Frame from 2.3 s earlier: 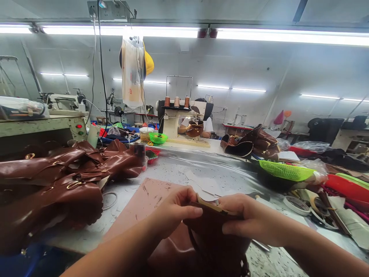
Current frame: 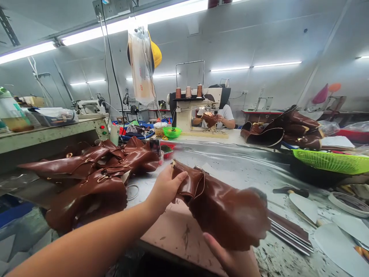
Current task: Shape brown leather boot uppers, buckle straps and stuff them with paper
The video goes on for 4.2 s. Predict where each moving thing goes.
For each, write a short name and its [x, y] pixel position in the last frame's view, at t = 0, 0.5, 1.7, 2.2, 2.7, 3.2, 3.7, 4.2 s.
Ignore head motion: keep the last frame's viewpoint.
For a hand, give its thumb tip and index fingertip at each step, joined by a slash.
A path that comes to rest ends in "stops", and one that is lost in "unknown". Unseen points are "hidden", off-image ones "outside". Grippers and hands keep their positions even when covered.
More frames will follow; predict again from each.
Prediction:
brown boot upper with black lining: [222, 208] [208, 220] [194, 215] [192, 213] [197, 214] [195, 214] [190, 211] [191, 209]
left hand: [187, 172]/[185, 172] [172, 203]/[172, 202] [191, 250]/[200, 224] [181, 267]/[193, 251] [167, 240]/[175, 231] [167, 238]/[178, 231] [163, 217]/[172, 216] [164, 215]/[172, 214]
right hand: [205, 229]/[206, 217] [237, 201]/[232, 196] [217, 197]/[218, 194] [221, 207]/[217, 208] [206, 226]/[198, 222] [207, 225]/[202, 218] [202, 220]/[207, 220] [218, 225]/[216, 225]

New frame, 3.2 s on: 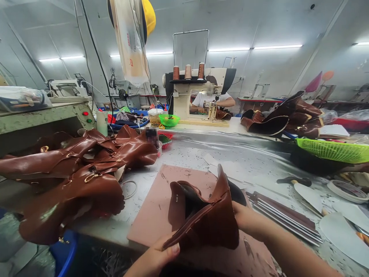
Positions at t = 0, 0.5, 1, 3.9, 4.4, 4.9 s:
brown boot upper with black lining: [206, 214] [201, 212] [202, 210] hidden [199, 198] [193, 194]
left hand: [177, 246]/[187, 233] [170, 221]/[179, 218] [171, 218]/[179, 215] unknown
right hand: [222, 227]/[214, 218] [217, 222]/[222, 221] [234, 227]/[233, 228] unknown

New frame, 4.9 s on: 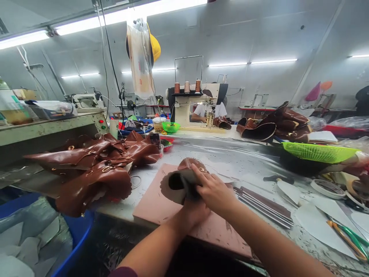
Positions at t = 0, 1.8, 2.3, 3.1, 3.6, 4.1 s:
brown boot upper with black lining: [184, 181] [207, 186] [207, 185] [206, 187] [193, 192] [191, 187]

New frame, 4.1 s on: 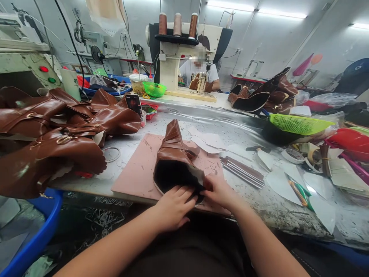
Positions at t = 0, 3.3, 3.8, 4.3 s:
brown boot upper with black lining: [176, 160] [187, 163] stops
left hand: [190, 221]/[198, 198] [162, 201]/[177, 195] [162, 203]/[175, 197] [171, 214]/[183, 196]

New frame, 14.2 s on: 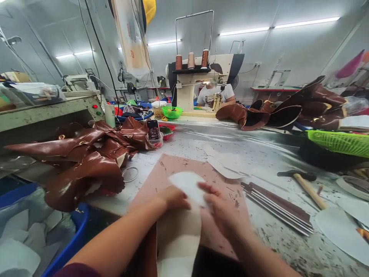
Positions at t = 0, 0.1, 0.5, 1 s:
white toe stiffener piece: [189, 187] [184, 203] [180, 209] [184, 210]
left hand: [191, 205]/[189, 200] [188, 207]/[187, 203] [168, 205]/[176, 196] [172, 206]/[178, 204]
right hand: [209, 194]/[203, 184] [191, 209]/[185, 196] [193, 217]/[188, 203] [197, 219]/[191, 209]

